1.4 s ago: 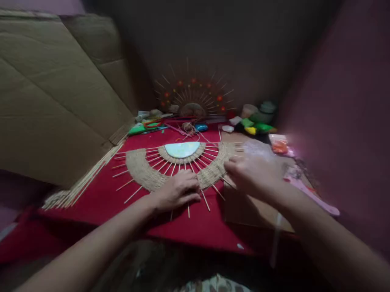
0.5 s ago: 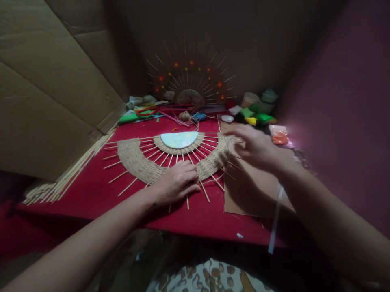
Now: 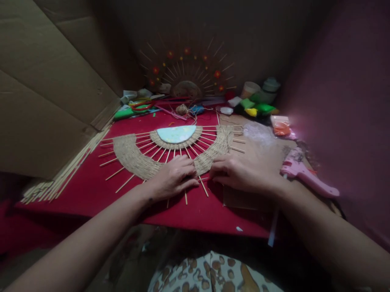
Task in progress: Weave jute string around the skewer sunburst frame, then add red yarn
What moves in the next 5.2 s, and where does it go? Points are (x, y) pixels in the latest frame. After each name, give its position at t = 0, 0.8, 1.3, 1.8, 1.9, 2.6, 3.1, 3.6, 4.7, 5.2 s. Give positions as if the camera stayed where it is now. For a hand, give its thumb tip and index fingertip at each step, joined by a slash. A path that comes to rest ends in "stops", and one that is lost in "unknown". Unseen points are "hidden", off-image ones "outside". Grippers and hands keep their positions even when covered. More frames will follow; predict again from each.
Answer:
jute string: (207, 176) (203, 179) (211, 178) (218, 179) (218, 180) (223, 161) (222, 163) (230, 157) (238, 159) (234, 149)
left hand: (201, 183)/(193, 182) (193, 176)/(196, 174) (198, 181)/(206, 179) (206, 185)/(207, 184) (205, 185)/(207, 184) (200, 186)/(203, 186) (208, 174)/(210, 175) (214, 175)/(211, 175) (210, 175)/(209, 176) (205, 177)/(205, 184)
right hand: (216, 178)/(214, 183) (214, 174)/(216, 180) (223, 174)/(225, 178) (230, 181)/(230, 184) (232, 184)/(233, 187) (230, 159)/(229, 160) (229, 160)/(228, 162) (237, 159)/(232, 160) (247, 161)/(246, 164) (241, 145)/(239, 150)

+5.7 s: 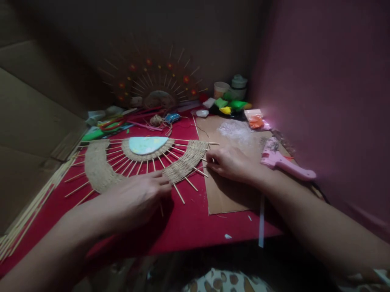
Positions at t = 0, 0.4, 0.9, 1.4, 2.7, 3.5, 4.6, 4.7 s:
jute string: (206, 161) (205, 160) (212, 155) (212, 168) (214, 152) (210, 152) (215, 157) (217, 156)
right hand: (212, 163)/(211, 166) (210, 161)/(208, 162) (216, 155)/(215, 157) (220, 164)/(218, 167) (220, 153)/(220, 157) (214, 149)/(214, 150) (218, 156)/(220, 159) (220, 156)/(222, 160)

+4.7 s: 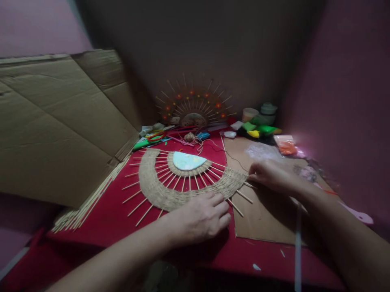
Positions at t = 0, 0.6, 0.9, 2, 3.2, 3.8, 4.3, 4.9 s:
jute string: (246, 176) (245, 174) (245, 176) (246, 173) (242, 178) (249, 184) (250, 181) (246, 176)
left hand: (224, 219)/(220, 220) (215, 218)/(213, 220) (213, 217)/(211, 221) (244, 182)/(241, 183) (232, 174)/(233, 174) (245, 188)/(245, 189) (252, 195)/(249, 195) (256, 206)/(255, 205)
right hand: (250, 176)/(251, 180) (251, 177)/(245, 173) (251, 178)/(248, 180) (253, 177)/(249, 178) (258, 183)/(247, 185) (260, 191)/(254, 199) (259, 181)/(256, 184) (250, 180)/(250, 181)

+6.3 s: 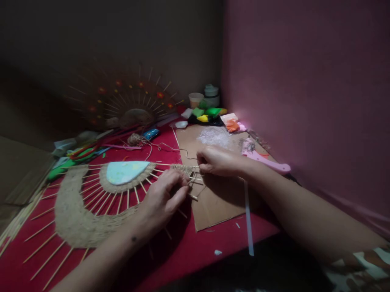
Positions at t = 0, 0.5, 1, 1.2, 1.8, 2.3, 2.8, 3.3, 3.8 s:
skewer sunburst frame with woven jute band and pale center: (120, 196) (117, 198) (118, 198) (117, 198) (114, 200) (114, 202) (114, 205) (118, 206) (119, 209)
jute string: (197, 176) (194, 174) (202, 173) (207, 168) (190, 175) (189, 177) (190, 176) (187, 191) (186, 207)
left hand: (185, 187)/(186, 191) (185, 182)/(184, 186) (183, 183)/(183, 188) (179, 186)/(183, 188) (175, 185)/(177, 183) (181, 183)/(178, 183) (177, 197)/(173, 193) (173, 204)/(173, 210) (180, 226)/(180, 235)
right hand: (204, 167)/(202, 170) (202, 170)/(197, 171) (211, 167)/(220, 170) (215, 150)/(219, 153) (202, 170)/(200, 173) (202, 171)/(198, 174) (202, 170)/(199, 173) (194, 187)/(195, 190) (191, 194)/(195, 196)

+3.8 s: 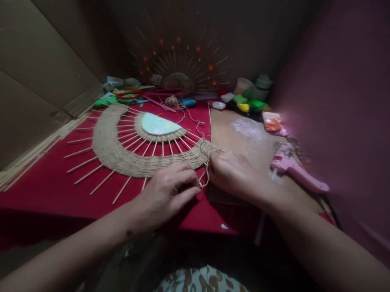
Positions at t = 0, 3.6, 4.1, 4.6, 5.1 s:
skewer sunburst frame with woven jute band and pale center: (155, 147) (152, 144) (147, 146) (143, 149) (145, 151)
jute string: (206, 175) (198, 129) (178, 172) (174, 179) (161, 183)
left hand: (200, 186)/(196, 193) (163, 172)/(162, 172) (158, 174)/(158, 182) (153, 184)/(153, 193) (148, 198)/(150, 204)

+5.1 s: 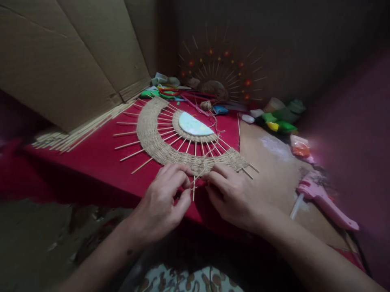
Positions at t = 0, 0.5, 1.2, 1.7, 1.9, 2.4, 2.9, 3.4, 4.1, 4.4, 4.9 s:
jute string: (199, 178) (193, 188) (189, 172) (188, 172) (188, 171) (180, 165) (166, 166) (168, 173) (161, 170) (166, 153) (145, 163)
left hand: (186, 187)/(189, 194) (184, 197)/(188, 204) (181, 202)/(183, 212) (181, 203)/(183, 211) (182, 202)/(185, 210) (172, 173)/(175, 180) (153, 166)/(155, 173) (154, 171)/(157, 178) (151, 176)/(154, 183) (157, 162)/(160, 167) (134, 179)/(135, 186)
right hand: (210, 185)/(202, 184) (211, 189)/(201, 189) (192, 195)/(190, 193) (191, 198)/(188, 193) (193, 193)/(191, 189) (194, 196)/(193, 194) (196, 194)/(198, 196) (190, 176)/(186, 180) (173, 192)/(177, 192) stops

